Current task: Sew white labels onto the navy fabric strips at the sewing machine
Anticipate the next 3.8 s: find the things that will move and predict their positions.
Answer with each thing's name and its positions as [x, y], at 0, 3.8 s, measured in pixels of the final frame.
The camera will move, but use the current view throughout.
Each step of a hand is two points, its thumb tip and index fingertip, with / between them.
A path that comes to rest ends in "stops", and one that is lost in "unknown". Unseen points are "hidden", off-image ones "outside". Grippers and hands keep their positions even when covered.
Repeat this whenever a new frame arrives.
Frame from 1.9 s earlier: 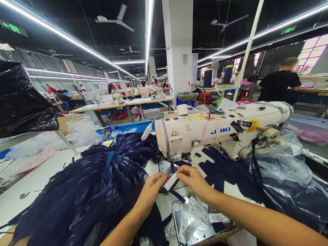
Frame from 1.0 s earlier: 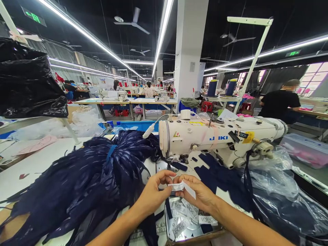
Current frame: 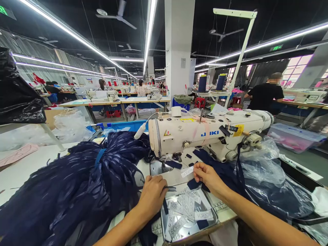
left hand: [165, 188]/[167, 192] [163, 180]/[160, 184]

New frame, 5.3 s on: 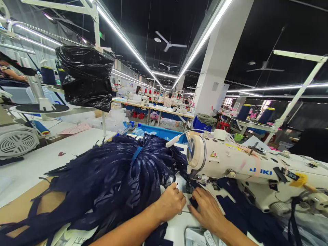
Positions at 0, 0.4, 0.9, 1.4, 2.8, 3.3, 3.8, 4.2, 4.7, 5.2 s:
navy fabric strip with wide end: hidden hidden hidden hidden [193, 197] [191, 198] [191, 186] [192, 185] stops
left hand: [184, 201]/[180, 204] [183, 202]/[179, 205] [183, 202]/[179, 205] [185, 199]/[180, 203] [190, 198]/[187, 201] [188, 198]/[184, 202] [192, 201]/[193, 203] [192, 196]/[195, 200] [193, 197]/[194, 198] [193, 193]/[194, 193]
right hand: [194, 203]/[193, 202] [196, 202]/[194, 205] [195, 199]/[192, 203] [197, 198]/[195, 202] [194, 195]/[193, 199] [196, 208]/[190, 204] [201, 197]/[192, 191] [202, 195]/[192, 188] [202, 194]/[192, 187] [201, 191]/[192, 184]

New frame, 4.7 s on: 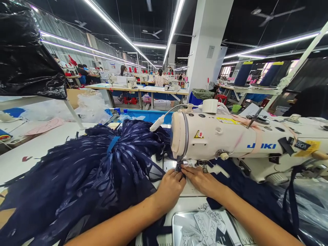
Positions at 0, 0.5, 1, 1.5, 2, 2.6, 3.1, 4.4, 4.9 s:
left hand: [181, 182]/[183, 182] [182, 177]/[183, 177] [176, 178]/[179, 180] [167, 172]/[177, 170] [169, 180]/[179, 176] [167, 179]/[178, 174] [170, 172]/[176, 169] [172, 168]/[174, 166] [172, 168]/[174, 166]
right hand: [191, 177]/[181, 171] [190, 173]/[181, 168] [187, 178]/[181, 172] [185, 180]/[179, 176] [187, 180]/[179, 175] [186, 179]/[179, 172] [185, 173]/[181, 166] [196, 186]/[191, 186] [196, 187]/[190, 189]

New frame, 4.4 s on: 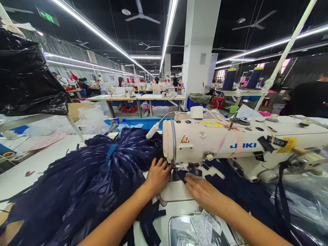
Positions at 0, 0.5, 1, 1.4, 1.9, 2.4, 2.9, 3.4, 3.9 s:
left hand: [168, 173]/[171, 171] [168, 173]/[171, 171] [169, 173]/[172, 171] [170, 171]/[171, 169] [168, 170]/[170, 169] [160, 173]/[167, 171] [171, 155]/[173, 153] [172, 160]/[175, 158] [171, 159]/[174, 158]
right hand: [192, 190]/[188, 190] [193, 191]/[187, 193] [192, 193]/[184, 193] [189, 192]/[182, 194] [191, 184]/[185, 186] [199, 168]/[199, 171] [219, 167]/[218, 173] [211, 182]/[211, 185] outside

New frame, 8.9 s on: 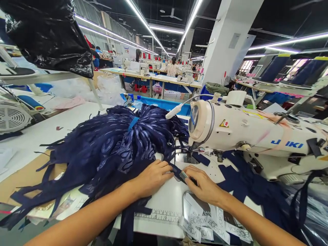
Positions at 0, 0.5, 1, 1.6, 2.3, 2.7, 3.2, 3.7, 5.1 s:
navy fabric strip with wide end: [178, 173] [176, 172] [175, 171] [175, 171] [175, 172] [175, 172] [184, 179] [189, 166] [202, 169]
left hand: [168, 178]/[175, 176] [167, 179]/[172, 179] [168, 178]/[172, 179] [168, 178]/[172, 179] [168, 178]/[172, 179] [168, 178]/[171, 179] [167, 176]/[172, 177] [176, 166]/[175, 170] [177, 168]/[177, 167]
right hand: [187, 179]/[190, 185] [183, 177]/[185, 183] [182, 178]/[181, 184] [183, 177]/[183, 183] [185, 177]/[186, 184] [184, 179]/[183, 184] [201, 211]/[208, 214] [195, 173]/[193, 155] [193, 170]/[200, 187]

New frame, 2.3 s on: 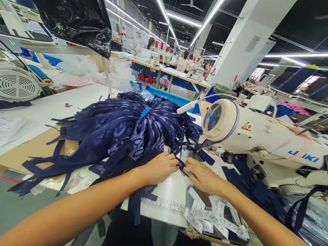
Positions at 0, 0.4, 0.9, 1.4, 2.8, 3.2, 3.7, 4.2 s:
white printed label: hidden hidden hidden hidden [192, 177] [192, 182] [200, 180] [203, 175]
navy fabric strip with wide end: [182, 165] [181, 166] [189, 173] [200, 161] [217, 166] [220, 166] [222, 167] [222, 173]
left hand: [174, 170]/[177, 172] [174, 170]/[177, 171] [173, 168]/[178, 170] [187, 159]/[185, 163] [194, 161]/[191, 160] [206, 167]/[199, 175] [164, 139]/[169, 129] [198, 174]/[193, 182]
right hand: [191, 172]/[192, 179] [189, 173]/[187, 178] [206, 204]/[212, 208] [208, 169]/[205, 152] [209, 166]/[211, 182] [205, 169]/[210, 184] [217, 169]/[218, 188] [216, 170]/[216, 190]

